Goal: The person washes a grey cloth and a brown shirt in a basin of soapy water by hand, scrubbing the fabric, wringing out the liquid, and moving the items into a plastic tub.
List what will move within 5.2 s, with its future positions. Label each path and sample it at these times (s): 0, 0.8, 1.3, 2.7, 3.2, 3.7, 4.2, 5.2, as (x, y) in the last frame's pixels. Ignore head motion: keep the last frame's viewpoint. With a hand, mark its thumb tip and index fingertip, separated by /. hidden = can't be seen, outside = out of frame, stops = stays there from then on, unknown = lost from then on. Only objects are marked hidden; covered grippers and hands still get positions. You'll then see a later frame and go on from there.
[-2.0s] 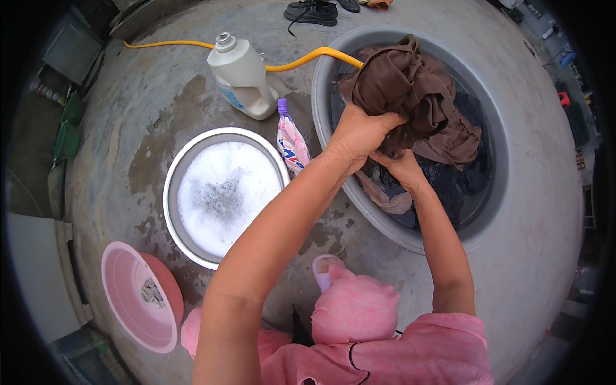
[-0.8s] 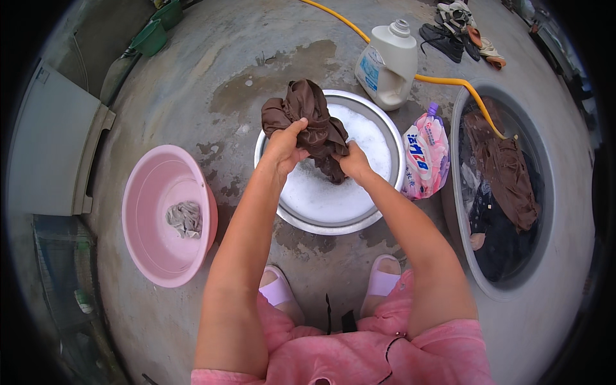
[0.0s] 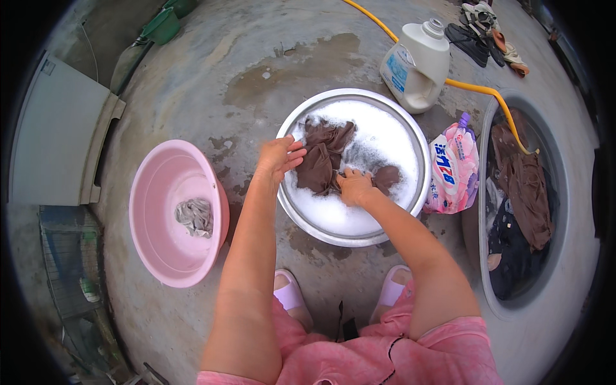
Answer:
brown shirt: (325, 157) (330, 161) (354, 155) (338, 174) (340, 150) (365, 160) (349, 150) (362, 151)
left hand: (291, 135)/(294, 140) (306, 133)/(321, 138) (343, 124)/(351, 123) (312, 152)/(305, 153) (303, 120)/(325, 119) (340, 122)/(350, 121) (316, 143)/(294, 126) (359, 145)/(348, 119)
right hand: (343, 193)/(338, 178) (271, 192)/(296, 192) (377, 119)/(379, 137) (342, 155)/(347, 149) (284, 167)/(297, 154) (393, 119)/(401, 132) (371, 131)/(386, 130) (364, 86)/(371, 87)

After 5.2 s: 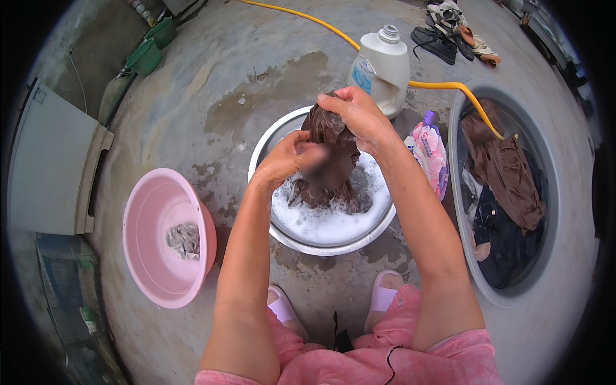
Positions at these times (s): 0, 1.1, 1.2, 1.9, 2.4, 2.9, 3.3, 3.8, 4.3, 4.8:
brown shirt: (329, 162) (313, 154) (317, 151) (332, 131) (322, 155) (337, 152) (341, 185) (338, 185) (341, 176) (323, 178)
left hand: (325, 156)/(316, 134) (302, 135)/(303, 128) (296, 139)/(298, 132) (301, 129)/(304, 120) (267, 142)/(281, 153) (299, 132)/(314, 137) (329, 133)/(343, 137) (321, 146)/(340, 146) (334, 148)/(350, 152) (300, 173)/(301, 158)
right hand: (322, 101)/(331, 101) (336, 112)/(327, 115) (340, 104)/(332, 105) (389, 44)/(381, 52) (258, 162)/(282, 152) (293, 147)/(312, 152) (335, 114)/(340, 131) (333, 118)/(341, 135) (350, 119)/(356, 133) (336, 168)/(336, 156)

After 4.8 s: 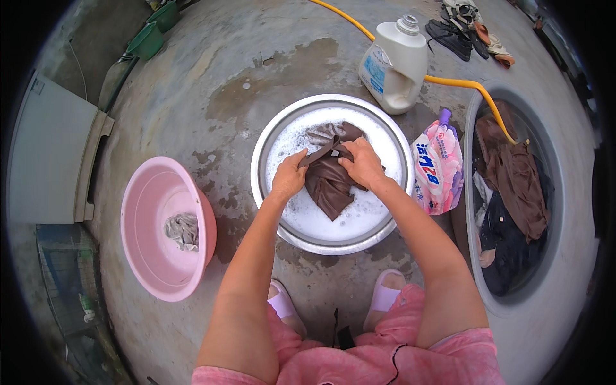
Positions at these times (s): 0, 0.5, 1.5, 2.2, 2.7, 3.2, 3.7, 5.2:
brown shirt: (329, 171) (330, 182) (340, 155) (353, 141) (350, 148) (335, 159) (319, 165) (332, 184)
left hand: (304, 165)/(306, 150) (311, 189)/(311, 185) (303, 129)/(317, 133) (313, 137)/(328, 143) (307, 132)/(319, 144) (291, 127)/(303, 132) (284, 154)/(289, 143) (320, 177)/(319, 171)
right hand: (343, 162)/(343, 149) (341, 173)/(339, 166) (296, 183)/(308, 188) (321, 142)/(327, 152) (309, 160)/(320, 171) (376, 115)/(375, 125) (347, 149)/(354, 131) (338, 176)/(339, 176)

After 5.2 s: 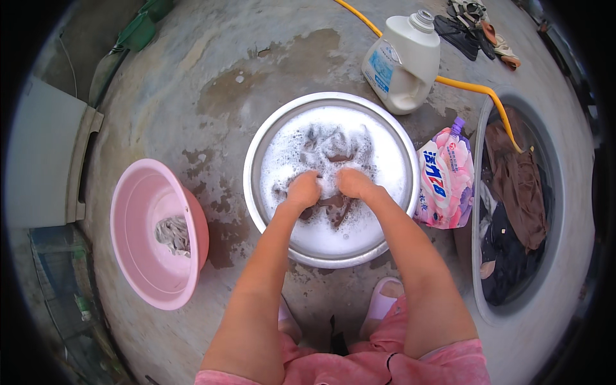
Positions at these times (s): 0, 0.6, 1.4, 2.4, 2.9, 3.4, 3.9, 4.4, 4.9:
brown shirt: (332, 188) (353, 160) (328, 164) (318, 167) (295, 167) (350, 181) (337, 159) (341, 168) (366, 177)
left hand: (319, 181)/(318, 174) (332, 119)/(353, 125) (286, 124)/(298, 139) (302, 124)/(310, 116) (272, 109)/(281, 105) (342, 144)/(357, 144) (277, 107)/(296, 113) (299, 114)/(302, 135) (363, 122)/(363, 145)
right hand: (338, 180)/(339, 179) (382, 94)/(371, 101) (293, 160)/(300, 179) (339, 148)/(342, 140) (275, 180)/(280, 153) (353, 118)/(352, 134) (386, 95)/(369, 104) (286, 159)/(300, 172) (386, 117)/(379, 131)

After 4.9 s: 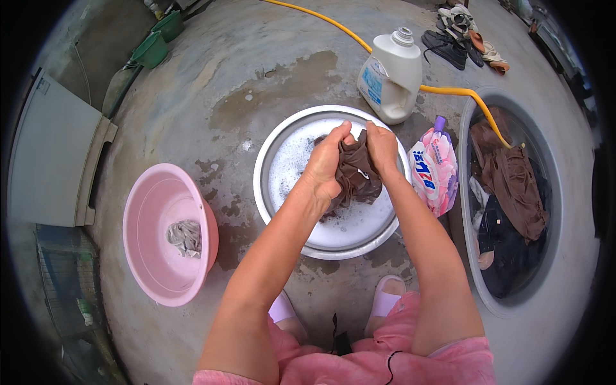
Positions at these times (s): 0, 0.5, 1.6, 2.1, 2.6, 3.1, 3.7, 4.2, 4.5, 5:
brown shirt: (355, 173) (323, 164) (339, 177) (335, 158) (337, 162) (327, 164) (331, 180) (338, 162) (331, 177) (337, 166)
left hand: (346, 123)/(347, 142) (294, 117)/(303, 124) (330, 153)/(346, 156) (299, 128)/(314, 131) (293, 138)/(310, 141) (305, 122)/(319, 128) (312, 143)/(329, 143) (295, 124)/(299, 140) (316, 148)/(334, 149) (294, 132)/(298, 146)
right hand: (370, 122)/(365, 136) (330, 118)/(331, 121) (341, 122)/(342, 137) (368, 97)/(354, 112) (297, 139)/(308, 156) (334, 118)/(323, 126) (318, 122)/(325, 141) (290, 160)/(300, 177) (328, 119)/(328, 138) (288, 163)/(296, 181)

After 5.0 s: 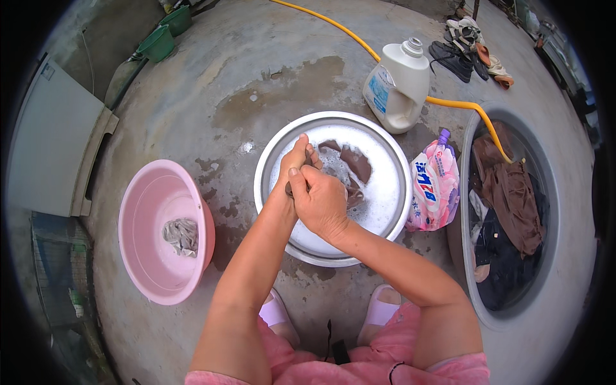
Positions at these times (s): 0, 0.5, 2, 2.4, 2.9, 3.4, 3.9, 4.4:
brown shirt: (345, 173) (356, 179) (350, 178) (355, 187) (331, 186) (335, 183) (345, 173) (337, 197)
left hand: (303, 136)/(307, 151) (331, 137)/(347, 146) (318, 137)/(333, 143) (353, 158)/(364, 163) (317, 145)/(334, 155) (316, 146)/(326, 157) (307, 138)/(317, 146) (327, 194)/(331, 185)
right hand: (297, 167)/(304, 186) (398, 137)/(388, 150) (319, 153)/(320, 152) (360, 138)/(364, 149) (309, 158)/(320, 173) (313, 164)/(317, 180) (385, 131)/(379, 148) (352, 196)/(348, 188)

